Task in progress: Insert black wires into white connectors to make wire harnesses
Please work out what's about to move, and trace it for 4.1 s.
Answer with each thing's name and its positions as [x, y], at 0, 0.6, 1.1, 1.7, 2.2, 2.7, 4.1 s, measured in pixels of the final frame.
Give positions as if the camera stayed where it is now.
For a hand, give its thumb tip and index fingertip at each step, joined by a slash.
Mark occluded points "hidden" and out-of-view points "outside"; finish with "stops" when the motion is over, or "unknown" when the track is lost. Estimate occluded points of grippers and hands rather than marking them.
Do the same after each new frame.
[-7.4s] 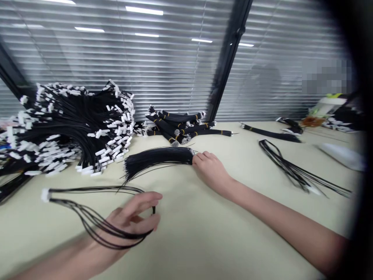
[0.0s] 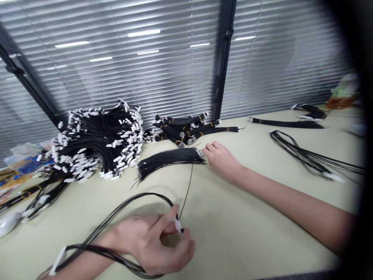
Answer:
black wire harness with white connectors: [119, 208] [119, 201] [113, 205] [113, 206] [113, 209] [118, 201] [110, 207]
single black wire: [189, 184] [187, 181] [186, 183] [185, 181] [182, 177] [183, 179] [176, 177]
single black wire: hidden [178, 157] [183, 176] [194, 186] [223, 196] [187, 175] [186, 180]
left hand: [171, 245]/[181, 220] [162, 234]/[174, 207] [175, 239]/[174, 205] [173, 241]/[179, 225] [174, 241]/[173, 211] [172, 231]/[180, 224] [162, 230]/[178, 220]
right hand: [213, 158]/[207, 157] [212, 157]/[206, 158] [178, 219]/[178, 214] [178, 218]/[178, 217] [179, 228]/[181, 228] [203, 146]/[196, 149] unknown

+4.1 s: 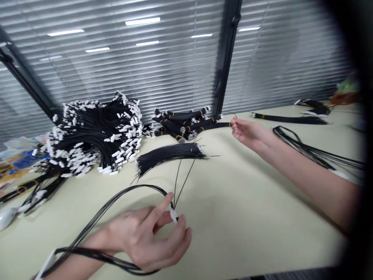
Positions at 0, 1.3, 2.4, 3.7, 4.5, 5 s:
black wire harness with white connectors: [108, 204] [151, 184] [122, 204] [118, 203] [122, 202] [121, 198]
single black wire: [188, 176] hidden hidden [184, 172] [184, 172] [180, 172]
single black wire: hidden [220, 168] [216, 165] [226, 218] [230, 192] [182, 169]
left hand: [163, 226]/[180, 216] [169, 185]/[183, 189] [196, 246]/[192, 205] [194, 231]/[186, 203] [193, 231]/[186, 203] [187, 216]/[180, 189]

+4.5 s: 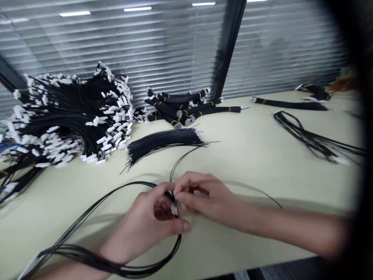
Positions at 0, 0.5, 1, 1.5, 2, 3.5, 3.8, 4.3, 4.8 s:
single black wire: [236, 184] [178, 157] [185, 149] [200, 158] [197, 158] [185, 162] [201, 173] [210, 180] [204, 173]
single black wire: hidden hidden [207, 123] [214, 124] [204, 173] [188, 164] [206, 169] [213, 178] [215, 177]
left hand: [191, 226]/[183, 195] [185, 211]/[175, 179] [184, 210]/[175, 179] [188, 219]/[177, 183] [189, 221]/[178, 184] [188, 218]/[177, 185] [190, 233]/[183, 194] [192, 238]/[185, 199] [192, 236]/[185, 197]
right hand: [176, 195]/[177, 199] [218, 131]/[213, 133] [234, 117]/[232, 118] [210, 130]/[207, 132] [178, 198]/[176, 197] [204, 132]/[200, 138] [211, 128]/[208, 129] [209, 125]/[217, 147] [209, 126]/[212, 147]

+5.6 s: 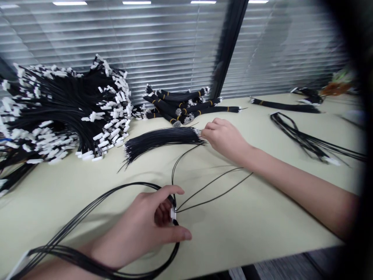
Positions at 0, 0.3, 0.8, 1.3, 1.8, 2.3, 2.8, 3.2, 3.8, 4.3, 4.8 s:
single black wire: [210, 183] [212, 180] [212, 172] [203, 160] [203, 157] [203, 160] [202, 163] [201, 165] [199, 167] hidden hidden
single black wire: [220, 195] [220, 194] [220, 169] [210, 164] [212, 163] [213, 170] [207, 169] [202, 168] [203, 170] hidden hidden
single black wire: [172, 132] [177, 123] [201, 176] [202, 172] [216, 169] [259, 211] [206, 162] [207, 175] [223, 184] [221, 176] [219, 169]
single black wire: hidden hidden hidden hidden hidden hidden hidden hidden [164, 134] [179, 170] [206, 160]
left hand: [191, 234]/[185, 195] [191, 232]/[184, 193] [188, 228]/[183, 191] [190, 226]/[181, 191] [190, 227]/[182, 190] [190, 224]/[182, 192] [189, 220]/[180, 189] [191, 230]/[182, 193] [192, 228]/[182, 194] [190, 228]/[182, 196] [192, 231]/[184, 195]
right hand: [209, 135]/[202, 140] [211, 126]/[208, 130] [178, 212]/[178, 214] [179, 203]/[178, 205] [178, 208]/[180, 207] [181, 205]/[182, 215] [185, 166]/[188, 174] [217, 125]/[215, 124] [192, 133]/[191, 137] [181, 194]/[184, 191] [183, 204]/[181, 206]

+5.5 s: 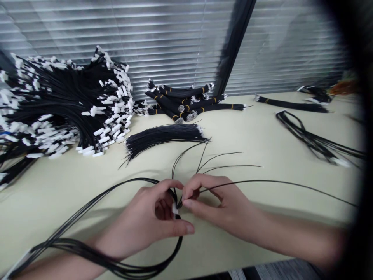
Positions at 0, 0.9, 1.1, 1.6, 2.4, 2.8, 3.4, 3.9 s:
single black wire: [221, 166] [222, 163] [218, 158] hidden hidden hidden hidden hidden
single black wire: [268, 181] [236, 190] [244, 197] [244, 194] [209, 178] [209, 179] [221, 163] [215, 158]
single black wire: hidden hidden hidden hidden hidden [161, 131] [175, 157] [190, 162]
left hand: [196, 229]/[186, 198] [193, 227]/[185, 191] [193, 226]/[186, 191] [191, 224]/[184, 190] [193, 222]/[183, 188] [194, 222]/[183, 188] [195, 230]/[185, 192] [193, 231]/[183, 193]
right hand: [187, 202]/[186, 203] [185, 210]/[185, 212] [184, 209]/[183, 216] [183, 207]/[181, 216] [194, 134]/[195, 137] [193, 130]/[193, 135] [184, 220]/[188, 215] [185, 204]/[186, 205]

